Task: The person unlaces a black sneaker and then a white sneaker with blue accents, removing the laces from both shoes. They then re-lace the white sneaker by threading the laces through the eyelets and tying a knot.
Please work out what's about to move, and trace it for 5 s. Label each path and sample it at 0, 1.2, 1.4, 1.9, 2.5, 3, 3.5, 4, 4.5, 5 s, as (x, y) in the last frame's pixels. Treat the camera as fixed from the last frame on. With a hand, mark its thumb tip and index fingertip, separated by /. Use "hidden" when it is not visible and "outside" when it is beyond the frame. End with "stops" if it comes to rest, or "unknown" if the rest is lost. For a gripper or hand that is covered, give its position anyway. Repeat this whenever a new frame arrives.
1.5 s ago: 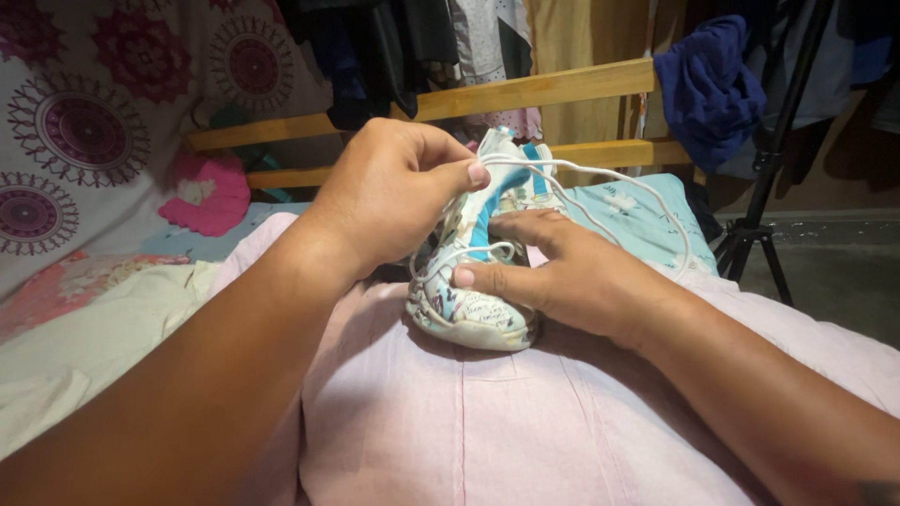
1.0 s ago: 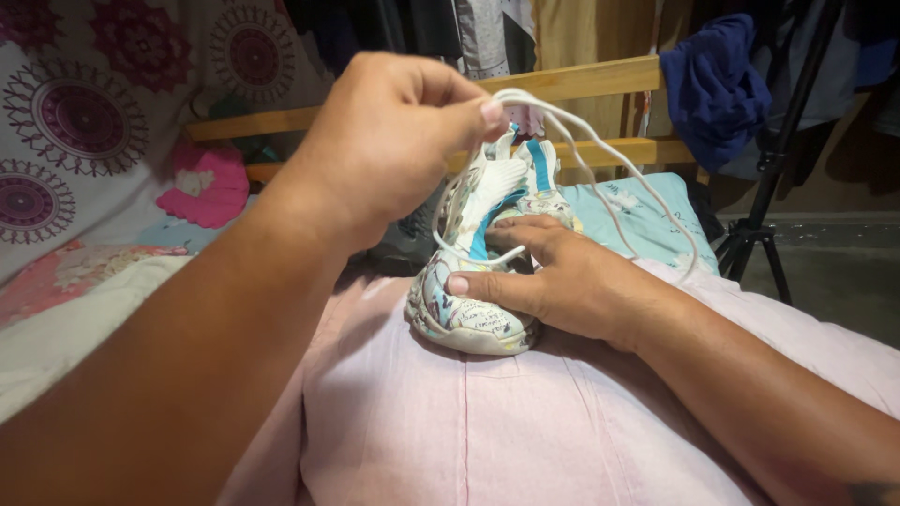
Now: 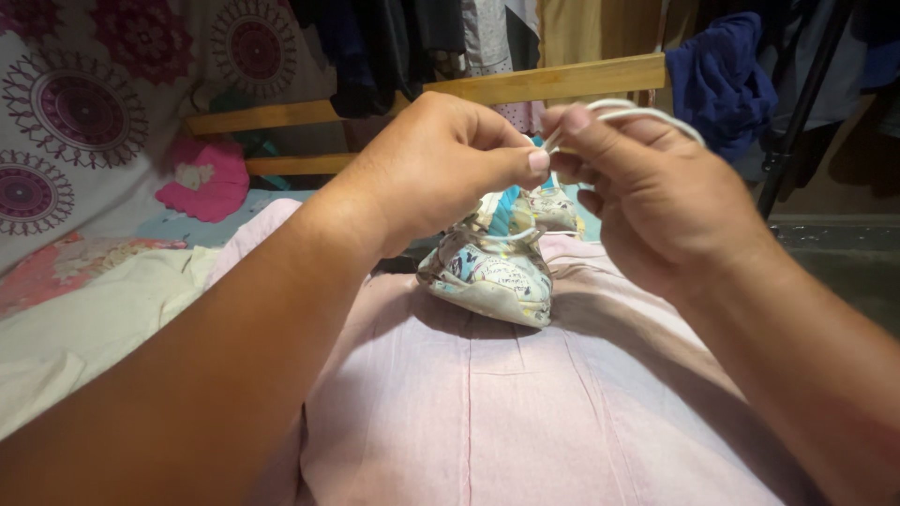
white sneaker with blue accents: (489, 257) (483, 259) (485, 260) (483, 257) (488, 253) (495, 265) (493, 267) (488, 266) (506, 269) (510, 276)
white shoelace: (562, 129) (556, 77) (592, 64) (582, 84) (573, 108) (583, 125) (579, 128) (565, 126) (570, 112) (557, 126)
left hand: (542, 163)/(531, 171) (527, 83)/(517, 98) (581, 76)/(566, 96) (570, 95)/(559, 111) (558, 127)/(543, 137) (548, 208)/(548, 209) (500, 234)/(524, 202) (464, 253)/(479, 212) (461, 248)/(483, 220) (461, 253)/(486, 226)
right hand: (577, 111)/(553, 123) (470, 281)/(492, 217) (464, 284)/(485, 212) (459, 273)/(482, 209) (599, 104)/(549, 127) (619, 69)/(599, 88) (618, 70)/(602, 93) (599, 59)/(583, 94) (595, 21)/(584, 45) (585, 45)/(579, 65)

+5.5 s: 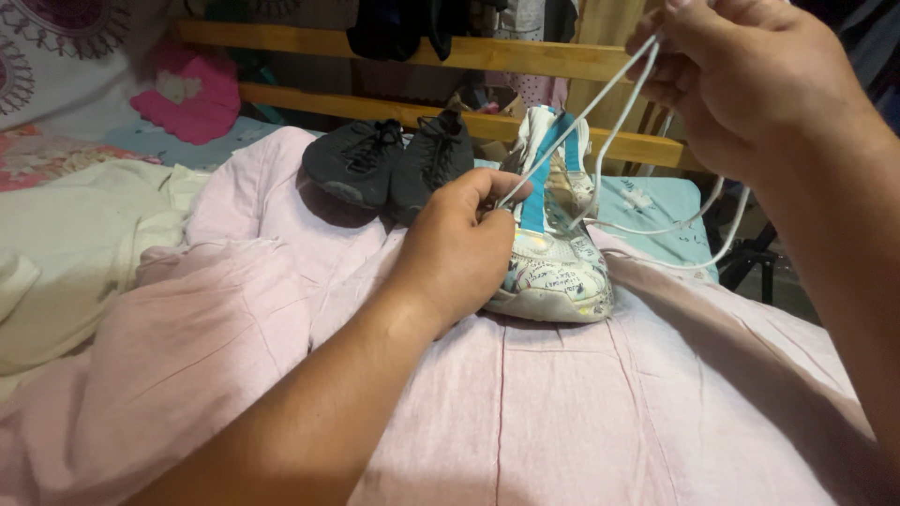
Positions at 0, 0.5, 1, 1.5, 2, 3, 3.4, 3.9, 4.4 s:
white sneaker with blue accents: (547, 242) (550, 244) (544, 237) (540, 231) (533, 232) (531, 225) (530, 236) (532, 234) (530, 228)
white shoelace: (627, 84) (588, 51) (588, 28) (602, 62) (593, 85) (550, 159) (536, 164) stops
left hand: (500, 218)/(523, 194) (597, 148)/(602, 146) (571, 149)/(581, 147) (568, 137)/(575, 150) (570, 140)/(567, 150) (522, 183)/(508, 196) (497, 175)/(489, 191) (494, 172)/(489, 185) (435, 139)/(443, 154)
right hand: outside/(657, 19) outside/(583, 1) outside outside/(616, 17) (617, 12)/(592, 66) (552, 217)/(560, 221) (534, 233)/(559, 217) (550, 222)/(553, 210) (662, 153)/(637, 164)

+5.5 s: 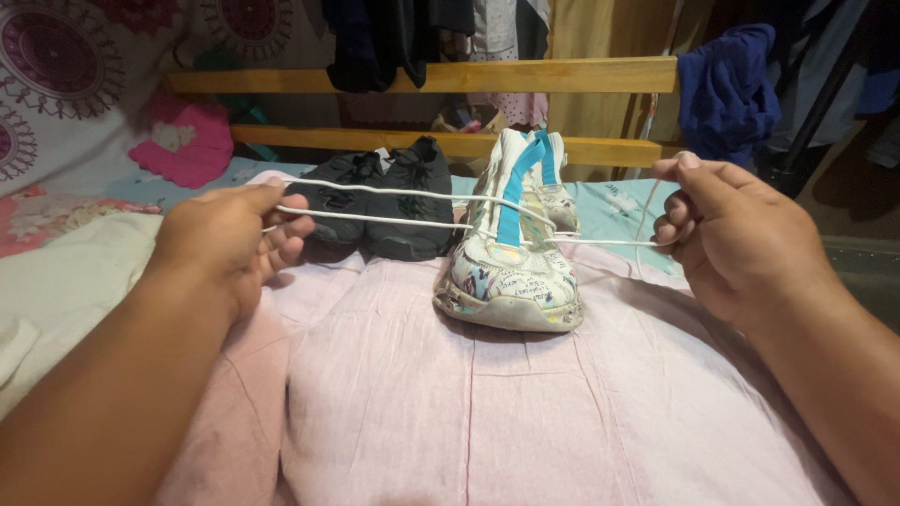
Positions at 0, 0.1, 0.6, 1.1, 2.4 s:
white shoelace: (471, 211) (471, 211) (473, 207) (513, 208) (563, 214)
left hand: (270, 184)/(287, 204) (259, 184)/(278, 207) (319, 201)/(319, 208) (423, 234)/(421, 197) (475, 97)/(459, 51)
right hand: (686, 157)/(661, 171) (688, 158)/(662, 171) (679, 159)/(654, 173) (615, 162)/(593, 177) (552, 39)/(531, 70)

